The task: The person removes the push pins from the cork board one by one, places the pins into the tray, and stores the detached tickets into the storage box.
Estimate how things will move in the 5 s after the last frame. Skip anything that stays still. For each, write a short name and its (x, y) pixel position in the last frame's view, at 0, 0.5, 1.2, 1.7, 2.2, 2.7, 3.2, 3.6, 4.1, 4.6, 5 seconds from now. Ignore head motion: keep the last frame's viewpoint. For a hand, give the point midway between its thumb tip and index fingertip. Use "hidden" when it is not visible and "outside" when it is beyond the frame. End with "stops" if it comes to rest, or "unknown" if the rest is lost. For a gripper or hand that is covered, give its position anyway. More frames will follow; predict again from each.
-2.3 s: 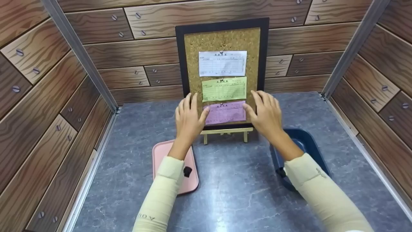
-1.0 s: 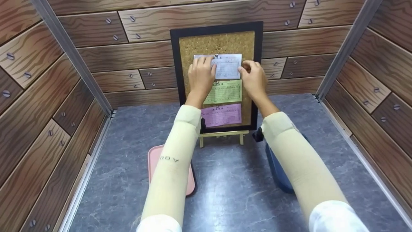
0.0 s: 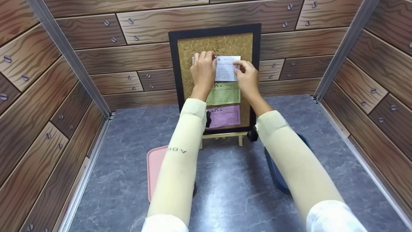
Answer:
white paper ticket: (223, 68) (223, 68) (222, 68) (221, 71) (246, 85) (277, 105) (289, 135) (295, 150) (291, 157) (289, 160) (289, 164)
left hand: (221, 62) (222, 62) (222, 67) (215, 81) (197, 105) (191, 133) (183, 151) (179, 161) (178, 167) (178, 168) (179, 164)
right hand: (240, 71) (240, 71) (240, 70) (246, 72) (271, 88) (302, 111) (312, 141) (316, 155) (310, 160) (307, 162) (313, 163)

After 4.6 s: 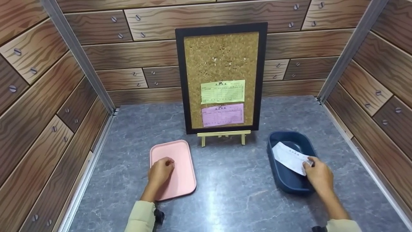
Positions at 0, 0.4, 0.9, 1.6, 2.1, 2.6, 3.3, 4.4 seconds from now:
left hand: (181, 165) (181, 160) (188, 148) (198, 132) (206, 118) (217, 105) (226, 90) (226, 87)
right hand: (309, 162) (316, 163) (311, 150) (293, 130) (272, 115) (256, 100) (242, 88) (243, 88)

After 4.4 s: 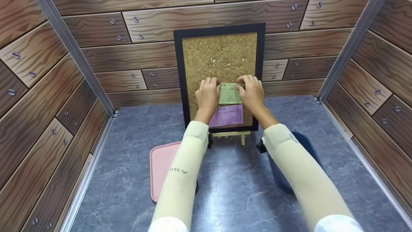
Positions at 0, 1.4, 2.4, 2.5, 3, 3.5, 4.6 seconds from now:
green paper ticket: (227, 93) (229, 93) (232, 103) (235, 104) (247, 109) (262, 117) (295, 144)
left hand: (225, 88) (226, 91) (213, 108) (211, 110) (203, 121) (197, 134) (183, 157)
right hand: (242, 88) (246, 92) (256, 102) (258, 103) (273, 110) (287, 120) (318, 151)

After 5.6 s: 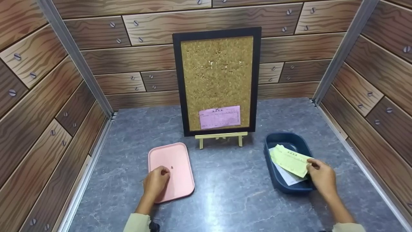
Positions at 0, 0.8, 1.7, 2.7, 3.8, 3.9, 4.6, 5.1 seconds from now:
left hand: (176, 174) (178, 168) (192, 144) (215, 117) (222, 113) stops
right hand: (312, 164) (314, 153) (279, 131) (249, 117) (242, 116) stops

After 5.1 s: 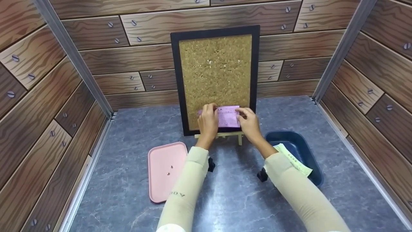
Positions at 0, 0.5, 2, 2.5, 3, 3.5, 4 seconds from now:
purple paper ticket: (225, 117) (225, 117) (229, 118) (243, 119) (269, 123) (292, 140) (296, 152)
left hand: (222, 112) (223, 113) (208, 126) (199, 135) (190, 146) (183, 158) (179, 167)
right hand: (241, 116) (241, 117) (253, 118) (267, 119) (294, 128) (317, 147) (321, 159)

